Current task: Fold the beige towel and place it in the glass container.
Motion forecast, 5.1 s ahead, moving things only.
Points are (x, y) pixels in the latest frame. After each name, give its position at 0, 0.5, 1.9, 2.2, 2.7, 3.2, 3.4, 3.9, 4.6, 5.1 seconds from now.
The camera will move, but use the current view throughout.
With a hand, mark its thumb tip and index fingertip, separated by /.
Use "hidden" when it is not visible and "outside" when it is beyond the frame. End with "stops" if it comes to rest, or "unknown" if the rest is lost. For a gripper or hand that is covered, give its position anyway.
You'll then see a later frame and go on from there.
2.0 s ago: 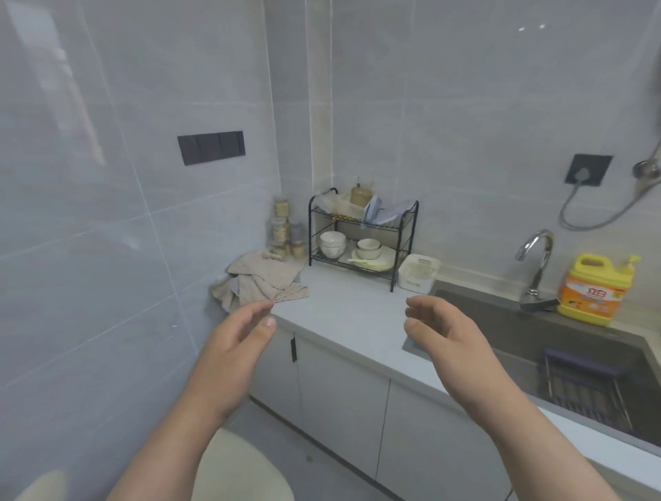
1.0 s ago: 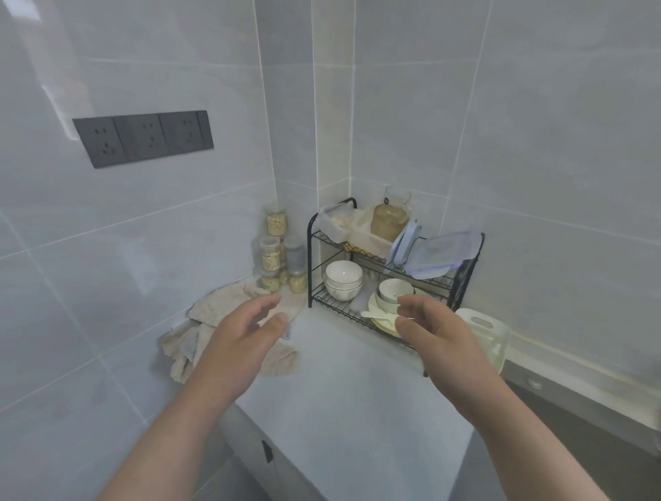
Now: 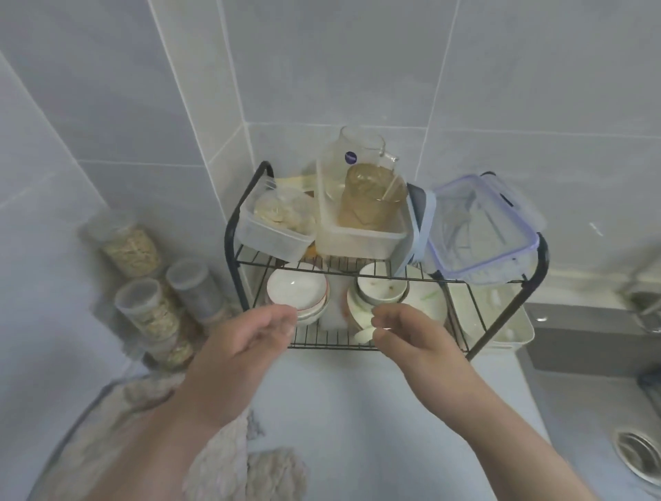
beige textured towel: (119, 424) (119, 424) (165, 412) (164, 374) (363, 408) (429, 466) outside (406, 458) (396, 429) (398, 420)
left hand: (299, 329)/(306, 316) (336, 408)/(340, 377) outside outside (254, 396)/(262, 395) outside outside (337, 436)/(343, 448) (329, 406)/(332, 401) (332, 395)/(336, 410)
right hand: (375, 332)/(370, 322) (352, 379)/(347, 363) (213, 448)/(211, 457) (246, 405)/(220, 399) (540, 452)/(514, 437) outside outside (516, 491)/(502, 491) (478, 440)/(476, 435) (502, 441)/(483, 420)

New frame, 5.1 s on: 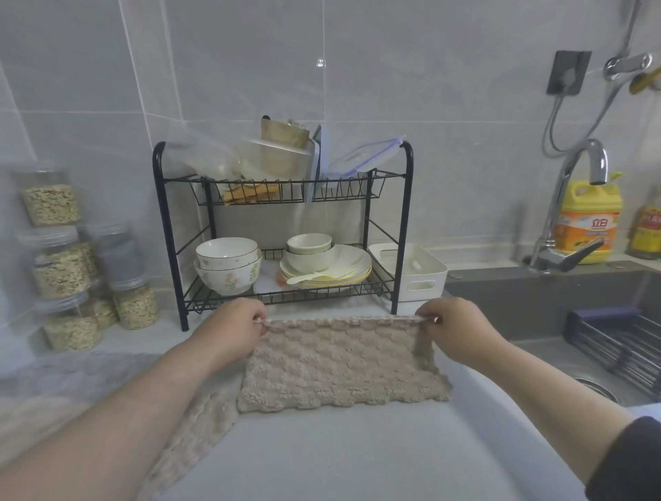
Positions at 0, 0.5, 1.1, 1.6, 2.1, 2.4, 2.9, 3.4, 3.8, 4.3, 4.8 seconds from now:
beige textured towel: (343, 364) (350, 389) (365, 387) (390, 384) (366, 395) (346, 414) (322, 408) (318, 421) (319, 420) (326, 415) (321, 386)
left hand: (263, 320)/(268, 330) (250, 421)/(273, 417) (347, 416)/(336, 361) (349, 316)/(382, 343) (309, 330)/(383, 352) (312, 331)/(346, 366) (282, 387)/(283, 378) (308, 413)/(313, 356) (312, 430)/(309, 366) (305, 391)/(287, 361) (299, 377)/(296, 370)
right hand: (434, 318)/(416, 312) (468, 408)/(454, 408) (430, 367)/(435, 367) (403, 314)/(396, 300) (355, 320)/(361, 306) (319, 337)/(318, 335) (356, 371)/(347, 358) (333, 392)/(328, 355) (333, 423)/(338, 365) (363, 371)/(384, 393) (347, 372)/(348, 339)

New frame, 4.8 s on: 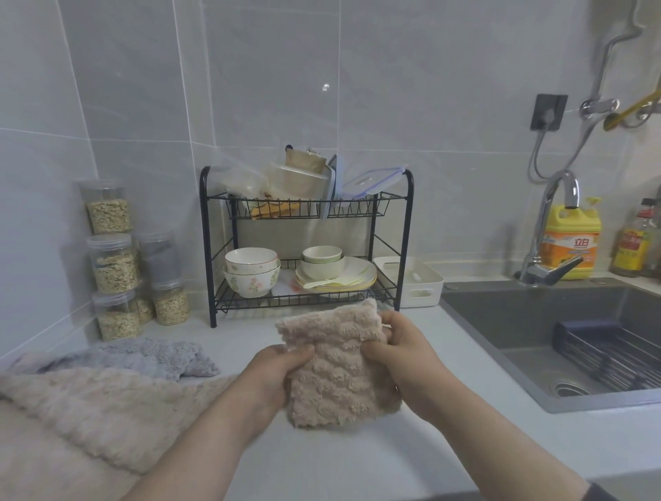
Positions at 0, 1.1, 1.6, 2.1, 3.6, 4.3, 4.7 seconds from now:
beige textured towel: (339, 365) (341, 333) (347, 298) (387, 228) hidden hidden hidden
left hand: (320, 358)/(317, 354) (313, 317)/(310, 317) (321, 278)/(319, 277) (360, 196)/(359, 198) outside unknown
right hand: (360, 352)/(360, 328) (371, 309)/(375, 307) (375, 269)/(380, 270) (421, 189)/(428, 194) unknown

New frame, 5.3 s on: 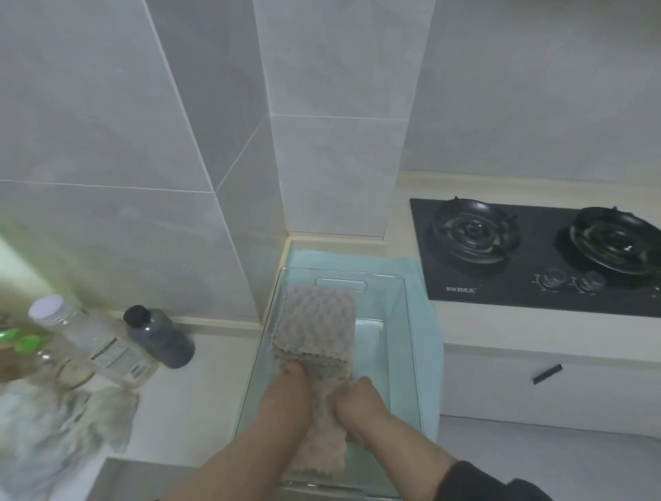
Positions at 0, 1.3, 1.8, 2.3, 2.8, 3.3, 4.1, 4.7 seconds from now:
beige textured towel: (323, 426) (320, 433) (308, 420) (308, 420) hidden hidden hidden hidden
left hand: (296, 384)/(288, 369) (311, 423)/(312, 378) (210, 331)/(216, 315) outside/(30, 495) unknown
right hand: (337, 391)/(350, 387) (331, 403)/(329, 385) (296, 345)/(294, 318) (193, 407)/(175, 363) unknown

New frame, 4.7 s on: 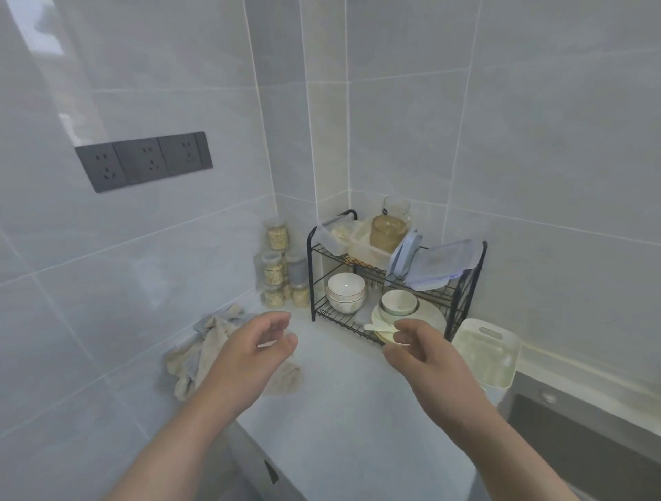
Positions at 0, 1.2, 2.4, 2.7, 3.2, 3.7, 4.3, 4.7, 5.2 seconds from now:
beige textured towel: (219, 351) (233, 357) (327, 319) (345, 337) (326, 343) (325, 357) (290, 432) (318, 406) (345, 402)
left hand: (296, 335)/(297, 315) (235, 340)/(237, 341) (329, 296)/(337, 301) (341, 301)/(339, 301) (330, 303)/(325, 299) (321, 327)/(318, 328) (259, 428)/(251, 430) (307, 355)/(305, 353) (328, 360)/(330, 359)
right hand: (387, 344)/(391, 321) (241, 359)/(254, 360) (370, 312)/(390, 306) (394, 325)/(396, 321) (397, 322)/(401, 323) (382, 353)/(379, 354) outside (373, 423)/(373, 428) (402, 408)/(400, 408)

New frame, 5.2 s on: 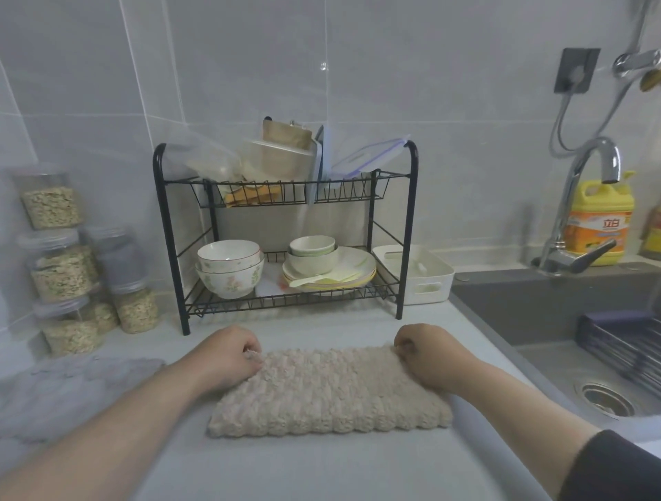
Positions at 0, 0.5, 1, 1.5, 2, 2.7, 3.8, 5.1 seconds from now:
beige textured towel: (330, 390) (329, 391) (340, 393) (345, 387) (389, 403) (314, 410) (315, 408) (308, 378)
left hand: (261, 358)/(262, 356) (303, 380)/(312, 349) (313, 403)/(310, 373) (351, 423)/(352, 387) (353, 340)/(376, 358) (293, 393)/(283, 383) (312, 429)/(308, 363) (279, 370)/(281, 350)
right hand: (405, 340)/(398, 345) (361, 376)/(364, 376) (411, 367)/(414, 371) (420, 374)/(419, 358) (412, 327)/(404, 306) (345, 381)/(335, 373) (325, 411)/(335, 356) (338, 361)/(376, 283)

